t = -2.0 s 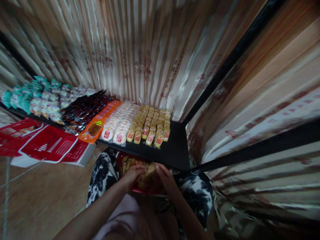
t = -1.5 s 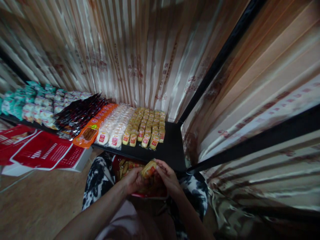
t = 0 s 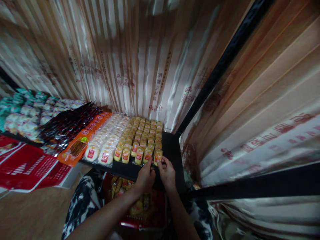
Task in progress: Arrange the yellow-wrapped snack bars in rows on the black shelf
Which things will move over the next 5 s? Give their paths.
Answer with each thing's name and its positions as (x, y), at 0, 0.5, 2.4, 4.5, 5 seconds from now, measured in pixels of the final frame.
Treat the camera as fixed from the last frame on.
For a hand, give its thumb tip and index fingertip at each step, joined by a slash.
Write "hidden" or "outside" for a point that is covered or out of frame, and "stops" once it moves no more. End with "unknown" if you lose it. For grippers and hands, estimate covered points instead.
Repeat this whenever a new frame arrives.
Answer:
yellow-wrapped snack bar: hidden hidden (145, 192) (166, 130) (165, 130)
left hand: (153, 171)/(154, 159) (152, 168)/(156, 162) (141, 202)/(138, 195) unknown
right hand: (160, 160)/(160, 157) (158, 159)/(160, 155) (153, 195)/(153, 186) (167, 132)/(167, 131) unknown

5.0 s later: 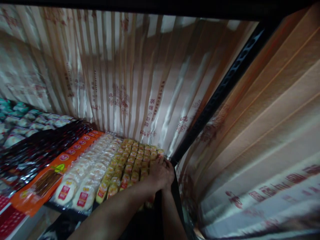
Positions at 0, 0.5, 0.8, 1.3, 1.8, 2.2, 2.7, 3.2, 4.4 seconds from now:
yellow-wrapped snack bar: hidden hidden hidden hidden hidden outside outside outside (159, 238)

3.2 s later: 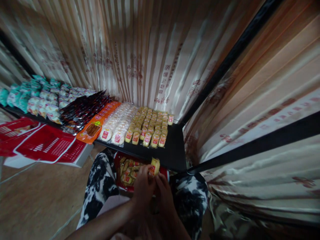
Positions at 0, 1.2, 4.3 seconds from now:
yellow-wrapped snack bar: (154, 167) (171, 151) (170, 123)
left hand: (153, 177)/(154, 168) (167, 156)/(164, 153) (153, 182)/(155, 181)
right hand: (157, 177)/(155, 175) (171, 154)/(174, 152) (153, 178)/(149, 174)

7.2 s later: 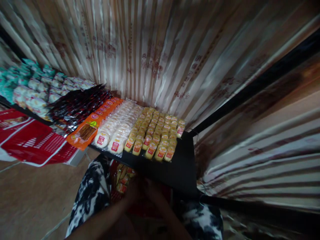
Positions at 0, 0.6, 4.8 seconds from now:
yellow-wrapped snack bar: hidden (144, 191) (180, 135)
left hand: (146, 191)/(147, 182) (141, 199)/(141, 189) unknown

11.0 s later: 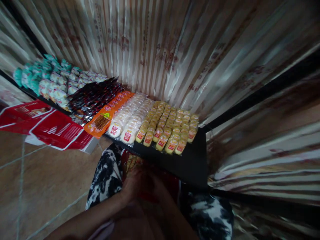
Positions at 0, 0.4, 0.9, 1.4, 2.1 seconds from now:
yellow-wrapped snack bar: hidden (146, 178) (163, 174) (179, 187) (188, 182)
left hand: (140, 178)/(147, 174) (137, 177)/(141, 171) (156, 172)/(157, 167) (177, 191)/(171, 181) (176, 183)/(186, 178)
right hand: (146, 169)/(144, 168) (152, 183)/(150, 176) (169, 186)/(168, 176) (190, 191)/(185, 176) (194, 189)/(193, 176)

